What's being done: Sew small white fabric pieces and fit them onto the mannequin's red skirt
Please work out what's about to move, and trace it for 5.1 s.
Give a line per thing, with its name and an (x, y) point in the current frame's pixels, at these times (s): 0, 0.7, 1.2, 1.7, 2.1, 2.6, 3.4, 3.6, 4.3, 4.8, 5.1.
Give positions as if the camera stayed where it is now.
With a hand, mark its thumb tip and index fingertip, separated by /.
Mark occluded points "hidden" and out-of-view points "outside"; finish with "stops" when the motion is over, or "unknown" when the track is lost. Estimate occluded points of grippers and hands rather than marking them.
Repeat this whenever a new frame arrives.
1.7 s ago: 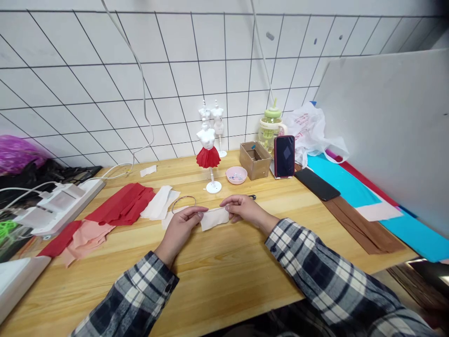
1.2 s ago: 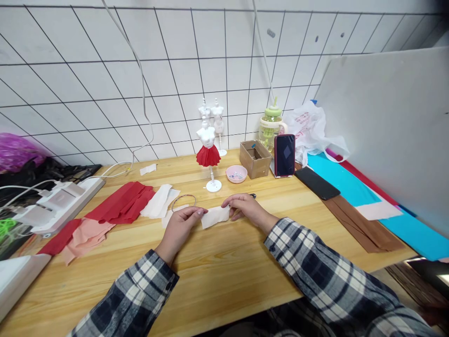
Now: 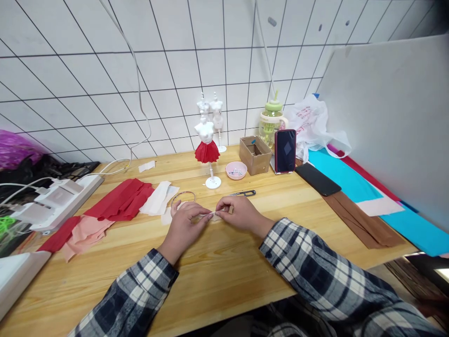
right hand: (218, 213)/(216, 213) (218, 211)/(217, 212) (219, 209)/(218, 209) (217, 209)/(216, 210) (213, 217)/(212, 207) (216, 211)/(213, 208) (216, 216)/(213, 206) (217, 209)/(216, 203) (216, 213)/(216, 214) stops

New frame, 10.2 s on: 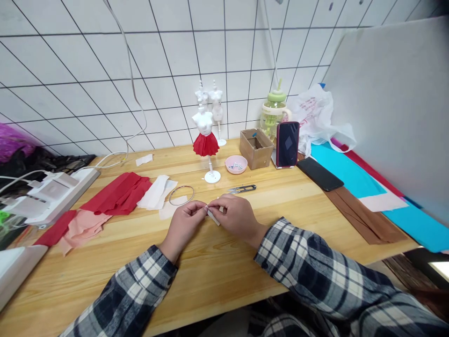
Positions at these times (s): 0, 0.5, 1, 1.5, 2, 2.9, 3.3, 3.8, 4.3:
small white fabric piece: (213, 216) (211, 211) (212, 208) (207, 201) (213, 214) (214, 220) (217, 211) (214, 219) (212, 221)
left hand: (209, 208)/(209, 210) (212, 209)/(212, 211) (209, 206)/(208, 206) (195, 198)/(194, 199) (204, 206)/(203, 210) (203, 212)/(202, 214) (190, 198)/(192, 192) (212, 212)/(214, 213) (213, 214)/(213, 217)
right hand: (211, 209)/(208, 208) (212, 208)/(211, 208) (212, 203)/(213, 203) (228, 189)/(231, 190) (261, 136)/(260, 137) (215, 212)/(211, 211) (224, 203)/(217, 200) (217, 216)/(208, 211) (215, 216)/(213, 211)

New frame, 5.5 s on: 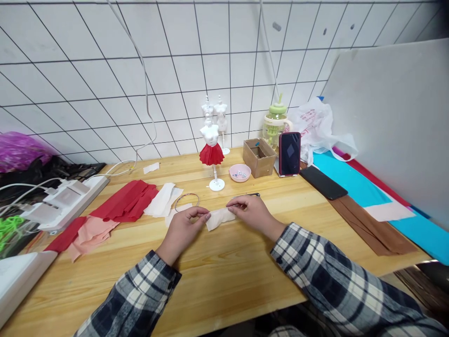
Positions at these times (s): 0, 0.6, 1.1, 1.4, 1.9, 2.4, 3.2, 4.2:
small white fabric piece: (220, 217) (219, 214) (222, 226) (217, 222) (213, 225) stops
black thread snips: (253, 195) (253, 195) (253, 195) (239, 197) (235, 198) (219, 211) stops
left hand: (210, 215)/(209, 216) (212, 213)/(209, 215) (218, 221)/(218, 216) (215, 215)/(214, 217) (214, 214)/(214, 213) (214, 213)/(214, 217) (215, 213)/(216, 216) (215, 214)/(213, 213)
right hand: (229, 208)/(226, 208) (228, 207)/(227, 203) (224, 221)/(223, 222) (238, 201)/(235, 196) (241, 204)/(239, 202) (223, 217)/(227, 220) (220, 220)/(225, 226) (219, 220)/(225, 226)

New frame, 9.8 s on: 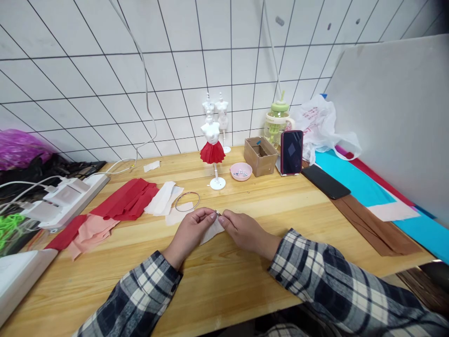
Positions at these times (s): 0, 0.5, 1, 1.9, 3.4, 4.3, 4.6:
small white fabric piece: (212, 229) (213, 229) (212, 223) (225, 227) (227, 230) (214, 221) (214, 222)
black thread snips: (218, 213) (218, 213) (251, 193) (260, 193) stops
left hand: (219, 215)/(217, 217) (219, 215)/(217, 217) (211, 209)/(208, 208) (219, 213)/(221, 215) (216, 226)/(223, 222) (203, 207)/(206, 203) (184, 209)/(185, 208)
right hand: (219, 219)/(223, 227) (219, 219)/(224, 227) (249, 194)/(249, 189) (230, 212)/(225, 208) (235, 219)/(223, 214) (235, 219)/(221, 219) (235, 220)/(225, 222)

